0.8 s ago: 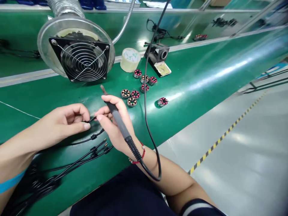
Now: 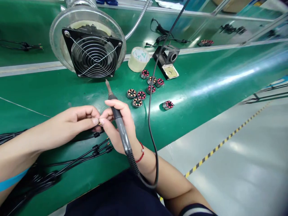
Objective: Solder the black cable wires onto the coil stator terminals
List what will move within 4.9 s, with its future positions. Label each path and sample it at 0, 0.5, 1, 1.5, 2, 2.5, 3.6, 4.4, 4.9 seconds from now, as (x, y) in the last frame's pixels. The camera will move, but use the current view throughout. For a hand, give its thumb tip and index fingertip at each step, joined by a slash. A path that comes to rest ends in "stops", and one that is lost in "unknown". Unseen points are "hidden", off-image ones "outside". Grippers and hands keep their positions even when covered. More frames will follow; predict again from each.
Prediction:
soldering iron: (121, 127) (140, 127) (148, 125) (146, 124) (137, 121) (117, 114) (120, 112) (118, 114) (137, 131)
black cable with stripped wires: (97, 124) (98, 116) (100, 114) (101, 113) (101, 113) (100, 112) (99, 113) (96, 112) (95, 113)
left hand: (101, 120)/(98, 126) (100, 111)/(98, 115) (101, 111)/(99, 114) (101, 110)/(98, 113) (99, 111)/(99, 113) (98, 111)/(98, 113) (99, 111)/(97, 113) (100, 113)/(98, 116) (101, 114)/(99, 118)
right hand: (98, 121)/(103, 104) (123, 118)/(122, 109) (125, 118)/(127, 114) (123, 118)/(126, 113) (117, 113)/(115, 103) (106, 108)/(100, 96) (104, 110)/(105, 93) (109, 110)/(102, 96) (122, 123)/(123, 117)

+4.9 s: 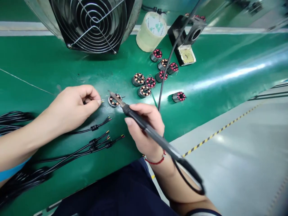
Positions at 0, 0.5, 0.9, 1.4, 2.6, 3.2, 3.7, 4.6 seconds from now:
soldering iron: (148, 129) (158, 128) (159, 128) (151, 118) (121, 107) (119, 112) (151, 119) (164, 132)
black cable with stripped wires: (92, 101) (94, 101) (96, 100) (98, 100) (99, 102) (95, 100) stops
left hand: (99, 102)/(97, 107) (100, 102)/(97, 107) (100, 101)/(97, 105) (100, 99)/(96, 103) (100, 98)/(98, 98) (98, 101)/(96, 103) (98, 101)/(97, 103) (102, 100)/(99, 105)
right hand: (128, 117)/(130, 108) (132, 117)/(132, 113) (132, 116)/(132, 112) (123, 103)/(118, 86) (106, 95)/(96, 79) (108, 99)/(96, 87) (125, 102)/(118, 87) (134, 116)/(133, 114)

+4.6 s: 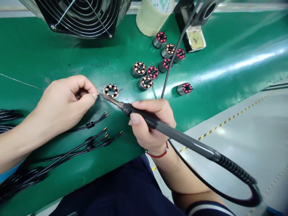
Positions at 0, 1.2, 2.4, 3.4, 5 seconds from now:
soldering iron: (169, 131) (185, 127) (144, 87) (112, 102) (118, 98)
black cable with stripped wires: (90, 94) (89, 93) (86, 100) (92, 94) (16, 74)
left hand: (96, 94)/(94, 100) (95, 94)/(93, 99) (92, 99)/(90, 88) (97, 92)/(90, 95) outside
right hand: (132, 112)/(131, 110) (139, 109)/(130, 105) (124, 70)/(111, 50) (104, 92)/(84, 73) (105, 95)/(93, 67)

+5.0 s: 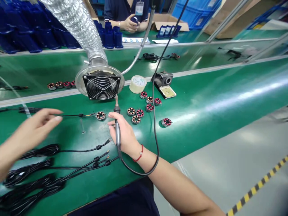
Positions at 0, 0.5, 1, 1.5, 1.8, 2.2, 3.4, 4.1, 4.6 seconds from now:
soldering iron: (118, 129) (119, 139) (121, 138) (147, 122) (138, 125) (119, 135) (116, 137) (116, 141) (121, 136)
copper coil stator: (136, 119) (136, 119) (136, 119) (136, 119) (131, 119) (108, 129) (109, 131) (109, 132) (113, 130)
black cable with stripped wires: (76, 151) (83, 150) (90, 148) (98, 147) (102, 146) (88, 150) stops
left hand: (61, 117)/(59, 114) (101, 109)/(108, 117) (106, 112)/(112, 121) (102, 137)/(99, 140) (99, 146)/(94, 149) (103, 131)/(102, 130) (102, 126)/(100, 125) (105, 126)/(99, 133) (104, 126)/(101, 131)
right hand: (111, 127)/(106, 115) (107, 132)/(102, 125) (110, 130)/(107, 121) (137, 117)/(136, 108) (133, 122)/(127, 114) (115, 131)/(106, 122) (110, 133)/(105, 122) (110, 135)/(104, 124) (115, 134)/(109, 122)

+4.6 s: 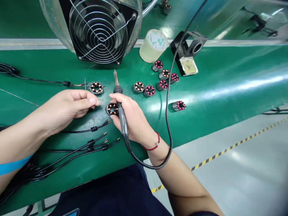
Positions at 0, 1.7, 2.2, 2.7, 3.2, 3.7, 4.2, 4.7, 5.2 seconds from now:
soldering iron: (122, 118) (130, 118) (133, 114) (149, 128) (156, 132) (154, 133) (145, 126) (120, 111) (122, 115)
copper coil stator: (112, 109) (113, 103) (115, 106) (115, 106) (115, 106) (115, 106) (115, 106) (115, 108) (114, 109)
black cable with stripped wires: (77, 132) (95, 120) (95, 115) (98, 116) (99, 115) (99, 115) (98, 114) (98, 110) (96, 110)
left hand: (99, 103)/(96, 109) (102, 114)/(97, 127) (100, 112)/(96, 117) (101, 113)/(97, 119) (104, 111)/(98, 118) (101, 111)/(98, 117) (100, 110)/(98, 114) (99, 106)/(99, 109) (97, 106)/(96, 110)
right hand: (115, 114)/(107, 98) (103, 116)/(113, 94) (117, 110)/(120, 91) (128, 115)/(128, 108) (128, 122)/(131, 119) (128, 122)/(131, 119) (123, 118)/(123, 108) (111, 104)/(102, 90) (108, 108)/(101, 91)

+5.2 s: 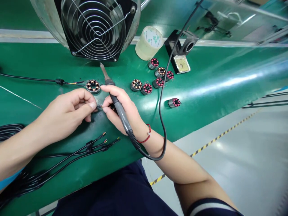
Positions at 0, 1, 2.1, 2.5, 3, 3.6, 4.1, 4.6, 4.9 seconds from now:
soldering iron: (122, 114) (127, 112) (158, 140) (155, 137) (152, 126) (121, 115) (123, 115) (122, 116) (121, 113)
right hand: (107, 107)/(98, 89) (112, 108)/(101, 89) (130, 127)/(132, 124) (128, 127)/(131, 123) (124, 112)/(120, 100) (112, 105)/(100, 89) (107, 104)/(97, 88) (112, 108)/(99, 97) (111, 103)/(100, 90)

